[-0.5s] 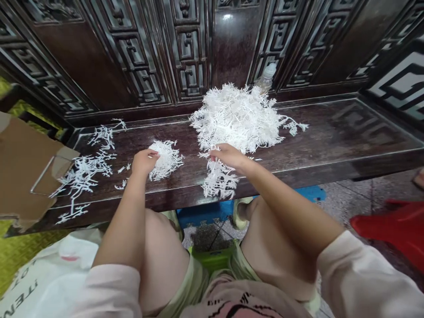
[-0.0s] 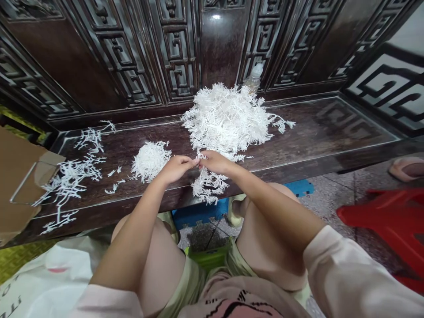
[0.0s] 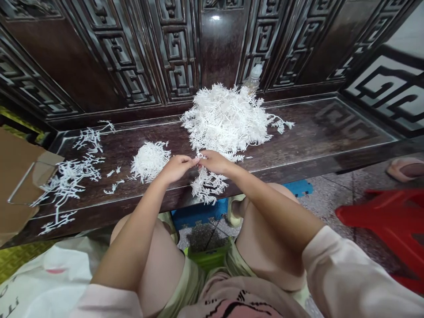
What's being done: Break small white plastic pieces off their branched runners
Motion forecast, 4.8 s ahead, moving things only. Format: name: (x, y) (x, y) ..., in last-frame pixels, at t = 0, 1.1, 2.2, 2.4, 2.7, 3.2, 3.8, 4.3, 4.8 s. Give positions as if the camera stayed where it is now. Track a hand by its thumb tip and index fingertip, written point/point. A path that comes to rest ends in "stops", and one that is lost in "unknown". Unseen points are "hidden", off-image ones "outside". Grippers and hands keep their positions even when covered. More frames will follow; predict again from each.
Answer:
left hand: (199, 160)/(196, 168) (160, 157)/(157, 154) (197, 159)/(196, 156) (196, 158)/(194, 160) (191, 154)/(191, 159) (187, 150)/(188, 152) (161, 163)/(160, 160) (198, 161)/(200, 159) (200, 161)/(200, 160)
right hand: (198, 160)/(199, 166) (195, 159)/(198, 162) (196, 158)/(197, 162) (194, 158)/(198, 165) (193, 159)/(196, 166) (192, 156)/(199, 164) (191, 166)/(194, 170) (196, 162)/(197, 171) (193, 170)/(191, 174)

